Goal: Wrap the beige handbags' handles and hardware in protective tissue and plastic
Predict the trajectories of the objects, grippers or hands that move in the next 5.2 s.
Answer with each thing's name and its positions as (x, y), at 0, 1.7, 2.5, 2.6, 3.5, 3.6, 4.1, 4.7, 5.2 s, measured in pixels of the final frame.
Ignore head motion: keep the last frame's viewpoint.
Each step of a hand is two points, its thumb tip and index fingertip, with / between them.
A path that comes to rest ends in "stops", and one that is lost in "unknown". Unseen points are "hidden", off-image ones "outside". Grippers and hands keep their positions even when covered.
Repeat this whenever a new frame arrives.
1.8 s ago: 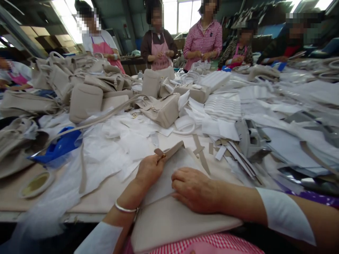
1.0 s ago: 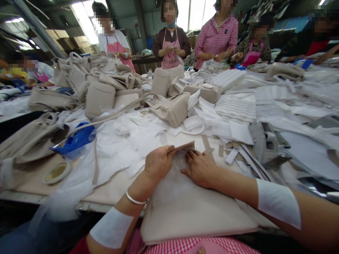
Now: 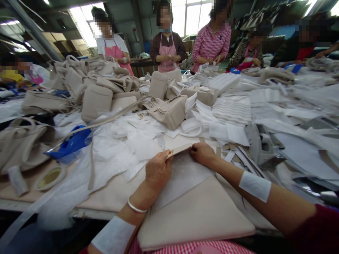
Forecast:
white tissue sheet: (183, 176) (184, 183) (192, 180) (193, 179) (198, 181) (198, 181) (197, 183) (197, 180) (196, 179)
left hand: (171, 157)/(171, 151) (177, 172)/(184, 167) (182, 171)/(184, 175) (183, 171)/(185, 175) (186, 178)/(186, 176) (186, 178)/(185, 177) (185, 183)/(184, 181) (186, 179)/(187, 180) (186, 182)/(189, 182)
right hand: (192, 151)/(193, 153) (193, 185)/(186, 160) (210, 179)/(198, 160) (210, 180)/(198, 160) (211, 182)/(196, 163) (210, 182)/(196, 163) (209, 184)/(197, 162) (208, 181)/(198, 162) (207, 181)/(199, 162)

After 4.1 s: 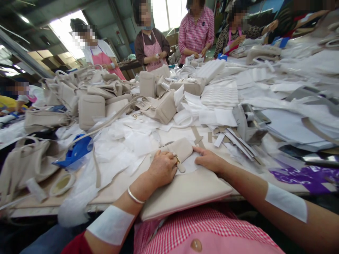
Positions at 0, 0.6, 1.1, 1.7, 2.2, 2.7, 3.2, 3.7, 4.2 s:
beige handbag with flap: (184, 182) (185, 182) (184, 182) (179, 190) (176, 192) (176, 190) (175, 190) (175, 190) (178, 186)
white tissue sheet: (188, 165) (188, 163) (187, 163) (163, 176) (155, 179) (157, 177) (158, 176) (156, 174) (158, 177)
left hand: (177, 167)/(177, 166) (177, 164)/(179, 165) (176, 165)/(180, 165) (148, 176)/(146, 178) (150, 170)/(151, 163) (146, 167)/(152, 162) (148, 160)/(149, 160) (149, 157)/(151, 159) (156, 155)/(159, 147)
right hand: (197, 164)/(188, 148) (196, 162)/(188, 148) (196, 162)/(190, 148) (181, 170)/(173, 157) (162, 179)/(152, 167) (162, 168)/(159, 167) (161, 162)/(165, 165) (160, 165)/(164, 167) (159, 171)/(161, 170)

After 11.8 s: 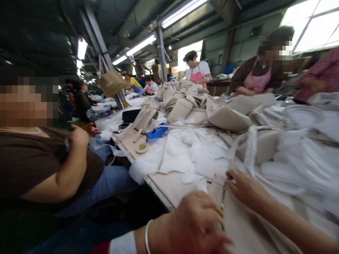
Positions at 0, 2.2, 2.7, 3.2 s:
beige handbag with flap: (241, 226) (227, 253) outside outside
left hand: (226, 237)/(219, 233) (235, 216)/(236, 226) (256, 238)/(241, 218) (266, 249)/(257, 242)

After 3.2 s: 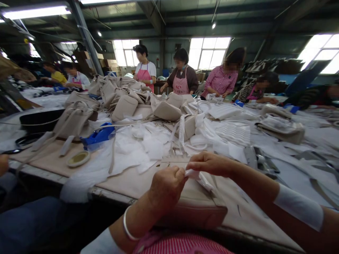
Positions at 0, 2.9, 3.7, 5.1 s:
beige handbag with flap: (191, 198) (190, 189) (186, 195) (194, 191)
white rolled tissue wrap: (201, 180) (198, 174) (191, 169) (175, 166)
left hand: (186, 178)/(183, 179) (186, 170)/(182, 174) (182, 173)/(184, 168) (172, 165)/(179, 171)
right hand: (189, 165)/(189, 173) (238, 170)/(239, 176) (187, 171)/(190, 180) (172, 171)/(178, 169)

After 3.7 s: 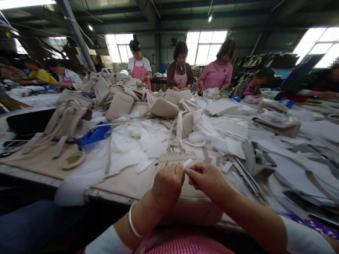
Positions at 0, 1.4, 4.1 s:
beige handbag with flap: (185, 194) (193, 190) (186, 160)
white rolled tissue wrap: (190, 167) (173, 164) hidden
left hand: (180, 172)/(182, 166) (170, 164)/(177, 169) (183, 164)/(173, 161)
right hand: (185, 169)/(189, 179) (170, 170)/(176, 168) (210, 93)/(204, 96)

